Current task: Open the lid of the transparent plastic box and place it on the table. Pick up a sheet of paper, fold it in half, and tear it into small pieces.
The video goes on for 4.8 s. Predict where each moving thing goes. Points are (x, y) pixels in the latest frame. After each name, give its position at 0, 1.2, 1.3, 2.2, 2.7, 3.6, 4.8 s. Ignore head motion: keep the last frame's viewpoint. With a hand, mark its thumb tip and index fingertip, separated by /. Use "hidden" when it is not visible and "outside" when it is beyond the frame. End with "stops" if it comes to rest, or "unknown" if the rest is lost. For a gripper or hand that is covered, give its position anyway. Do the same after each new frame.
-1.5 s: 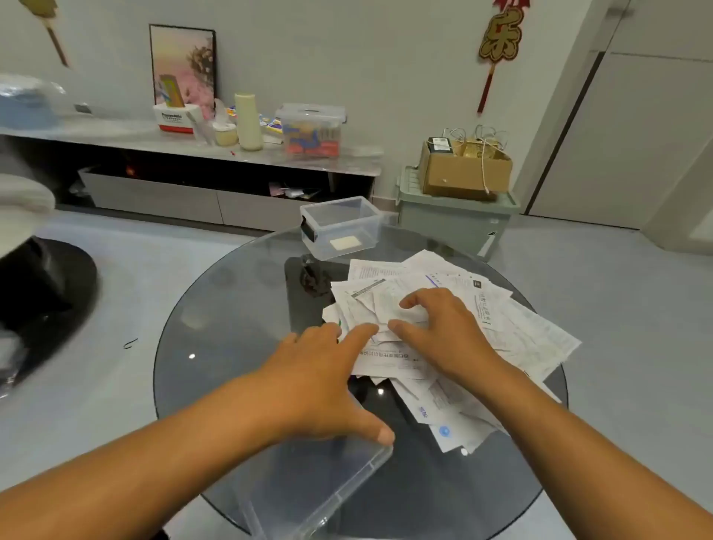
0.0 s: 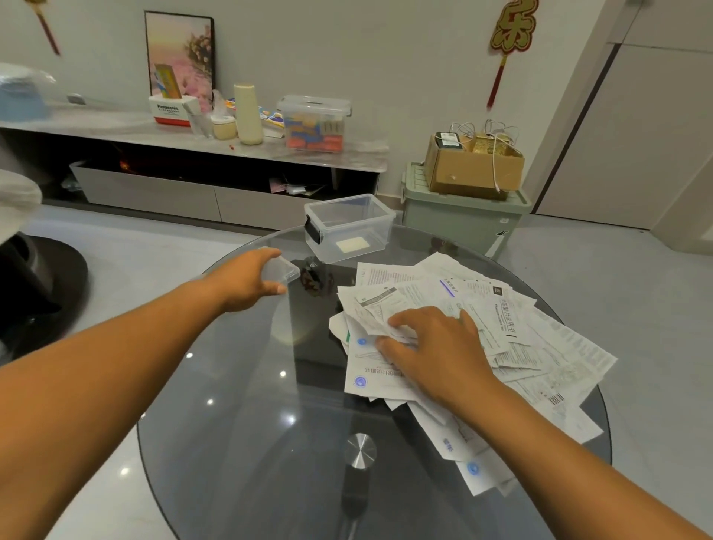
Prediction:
transparent plastic lid: (262, 278) (245, 279) stops
transparent plastic box with black latch: (349, 227) (336, 219) (333, 234) stops
small white paper sheet with green mark: (407, 312) (407, 312) (407, 312) (416, 328) (414, 344) (401, 385) (407, 395)
left hand: (286, 289)/(275, 249) (350, 251)/(364, 221) (368, 268)/(385, 239) (372, 341)/(390, 296) (384, 371)/(401, 306) (379, 390)/(384, 358) (387, 366)/(391, 356)
right hand: (375, 328)/(389, 316) (392, 327)/(412, 306) (388, 341)/(409, 313) (395, 344)/(417, 319) (413, 382)/(398, 376) (408, 372)/(419, 347) (394, 372)/(412, 317)

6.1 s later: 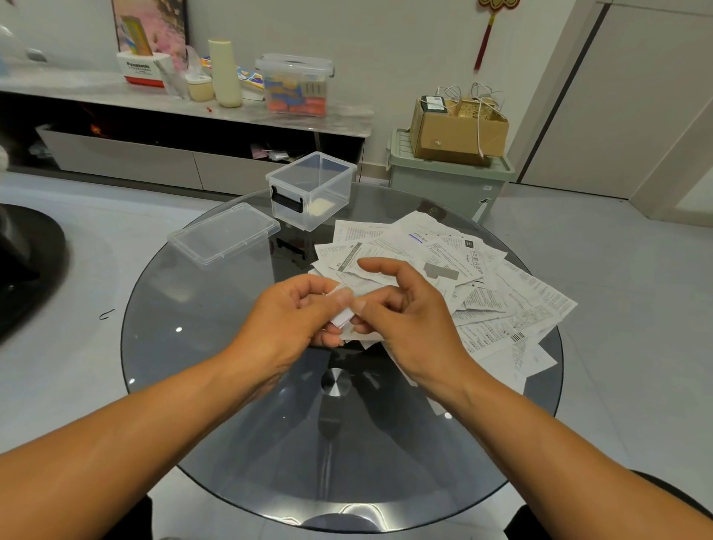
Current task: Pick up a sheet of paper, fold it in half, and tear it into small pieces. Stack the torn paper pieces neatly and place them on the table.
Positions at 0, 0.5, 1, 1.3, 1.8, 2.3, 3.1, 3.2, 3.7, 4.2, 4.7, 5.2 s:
small white paper sheet with green mark: (342, 308) (349, 311) (266, 282) (234, 280) stops
printed paper sheet with gray stripe: (377, 258) (377, 258) (384, 269) (387, 263) (367, 283) (341, 326) (347, 303) (343, 303) (340, 309) (355, 312) (340, 310) (353, 323)
left hand: (349, 299)/(345, 296) (358, 329)/(352, 321) (266, 282)/(254, 266) (314, 309)/(303, 311) (325, 276)/(313, 257) (320, 313)/(300, 259) (343, 322)/(323, 247) (335, 319)/(320, 251) (329, 294)/(336, 266) (343, 286)/(359, 301) (333, 296)/(350, 304) (355, 339)/(346, 315)
right hand: (357, 302)/(361, 266) (360, 293)/(354, 301) (391, 293)/(408, 275) (417, 274)/(417, 303) (400, 303)/(394, 309) (361, 335)/(352, 293) (363, 331)/(377, 312) (361, 320)/(373, 282) (370, 333)/(349, 298) (366, 307)/(374, 305) (362, 317)/(348, 313) (362, 304)/(358, 316)

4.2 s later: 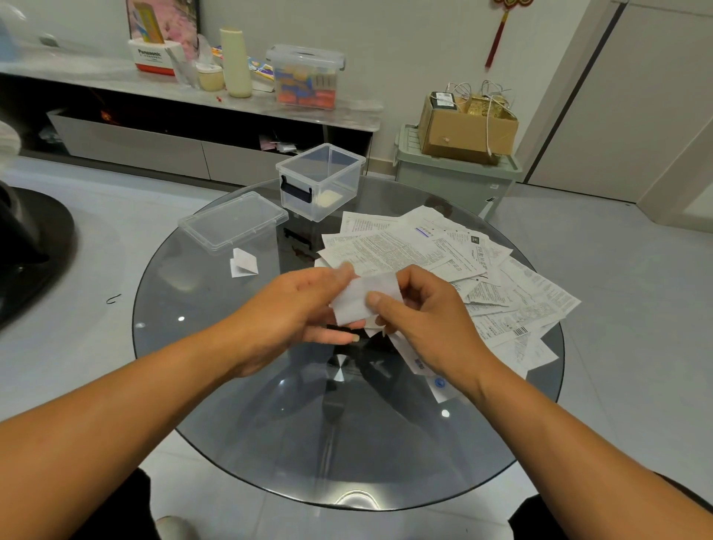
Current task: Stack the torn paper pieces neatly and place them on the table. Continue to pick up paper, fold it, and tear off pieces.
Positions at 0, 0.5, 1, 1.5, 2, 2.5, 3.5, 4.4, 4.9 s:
printed paper sheet with gray stripe: (363, 297) (349, 295) (361, 308) (290, 256) (242, 275) (249, 275) (274, 275) stops
white paper sheet with dense print: (377, 251) (377, 251) (377, 251) (377, 251) (368, 261) (355, 281) (370, 332) (355, 333) (357, 316)
left hand: (351, 273)/(366, 289) (341, 283)/(357, 292) (361, 325)/(352, 303) (278, 249)/(275, 268) (232, 270)/(234, 272) (327, 326)/(348, 248) (355, 359)/(358, 318) (343, 319)/(345, 330) (354, 336)/(341, 321)
right hand: (372, 295)/(380, 293) (368, 305)/(355, 300) (369, 292)/(365, 304) (393, 275)/(383, 276) (352, 290)/(364, 277) (389, 297)/(372, 294) (392, 305)/(412, 263) (361, 329)/(363, 328) (367, 328)/(383, 318)

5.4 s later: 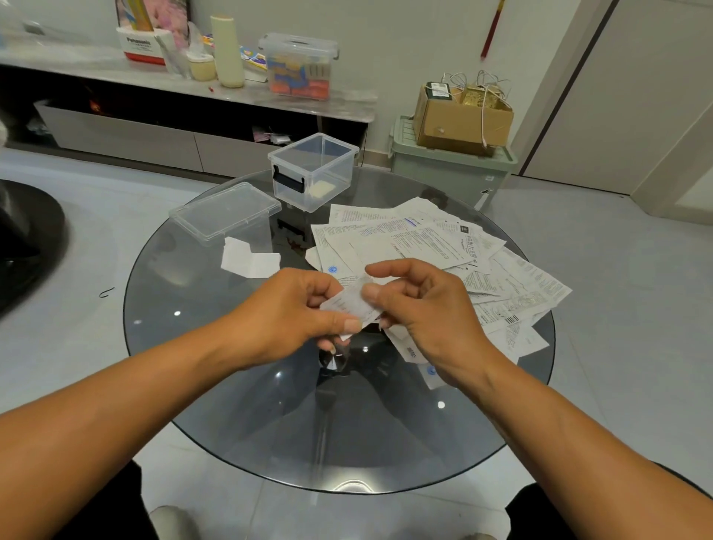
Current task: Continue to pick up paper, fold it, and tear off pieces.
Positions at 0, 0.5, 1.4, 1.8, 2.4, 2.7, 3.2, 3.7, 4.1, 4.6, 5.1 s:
white paper sheet with dense print: (351, 305) (363, 294) (213, 253) stops
printed paper sheet with barcode: (409, 246) (409, 246) (401, 244) (371, 267) (369, 303) (368, 299) (369, 314) (367, 307) (366, 289) stops
printed paper sheet with blue line: (410, 223) (410, 223) (410, 223) (356, 238) (339, 339) stops
left hand: (354, 325)/(352, 316) (349, 296)/(348, 299) (281, 293)/(269, 275) (313, 291)/(308, 229) (342, 366)/(363, 293) (349, 317)/(326, 317) (359, 343)/(361, 300) (354, 318)/(357, 291) (357, 299)/(360, 287) (360, 287)/(374, 286) (359, 284)/(367, 297)
right hand: (367, 290)/(370, 271) (369, 292)/(371, 291) (371, 273)/(388, 276) (384, 293)/(362, 292) (414, 297)/(392, 307) (373, 317)/(399, 256) (380, 344)/(371, 302) (378, 311)/(395, 280) (389, 283)/(397, 243) (372, 292)/(368, 276) (379, 285)/(378, 283)

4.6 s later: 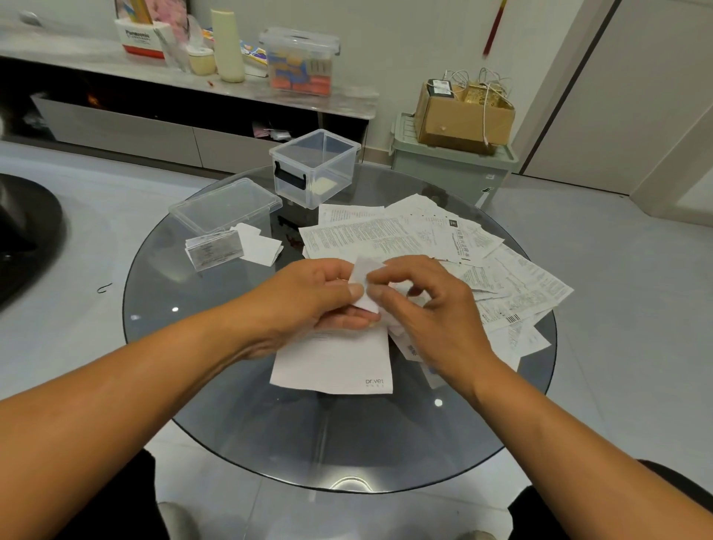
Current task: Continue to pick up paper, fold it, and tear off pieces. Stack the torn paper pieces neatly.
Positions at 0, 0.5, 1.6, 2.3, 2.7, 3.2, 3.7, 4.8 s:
printed paper sheet with barcode: (365, 284) (369, 286) hidden (234, 275) stops
printed paper sheet with blue line: (336, 343) (336, 343) (318, 341) (337, 314) (340, 311) (330, 316) (319, 321) (335, 334)
left hand: (363, 285)/(377, 284) (361, 282)/(369, 296) (284, 311)/(303, 286) (328, 342)/(328, 296) (321, 334)/(307, 243) (357, 363)/(335, 306) (330, 340)/(332, 295) (356, 325)/(343, 315)
right hand: (374, 290)/(371, 274) (381, 283)/(381, 281) (377, 348)/(356, 302) (359, 332)/(382, 295) (372, 320)/(390, 285) (379, 290)/(357, 299) (354, 328)/(330, 312) (352, 310)/(368, 338)

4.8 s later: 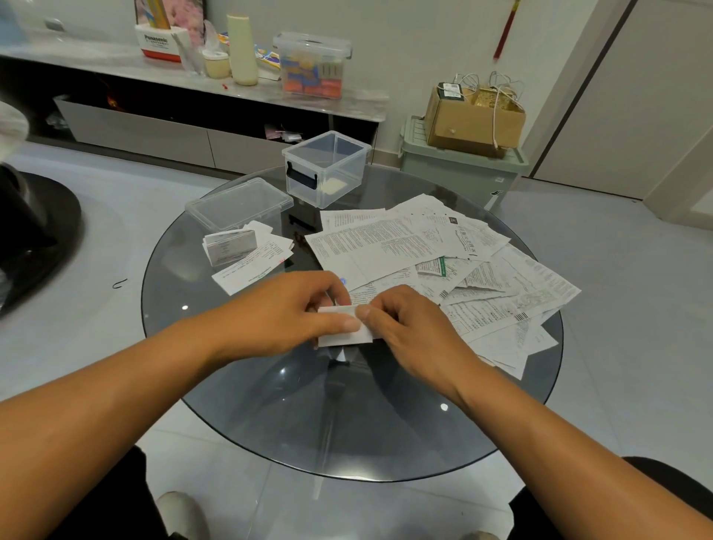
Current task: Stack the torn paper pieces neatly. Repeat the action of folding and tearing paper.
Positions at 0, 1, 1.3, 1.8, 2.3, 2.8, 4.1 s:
printed paper sheet with blue line: (344, 325) (354, 279) (333, 267) (256, 276) (239, 271) stops
long printed paper leaflet: (375, 245) (375, 245) (375, 245) (375, 245) (373, 237) (379, 308) (368, 296)
left hand: (365, 318)/(351, 309) (352, 278)/(347, 304) (314, 248)/(315, 287) (252, 260)/(233, 244) (334, 297)/(336, 263) (348, 346)/(363, 293) (367, 331)/(372, 251)
right hand: (361, 305)/(376, 332) (375, 265)/(375, 299) (386, 262)/(374, 304) (337, 294)/(363, 240) (377, 255)/(373, 273) (405, 341)/(399, 321) (389, 312)/(366, 285)

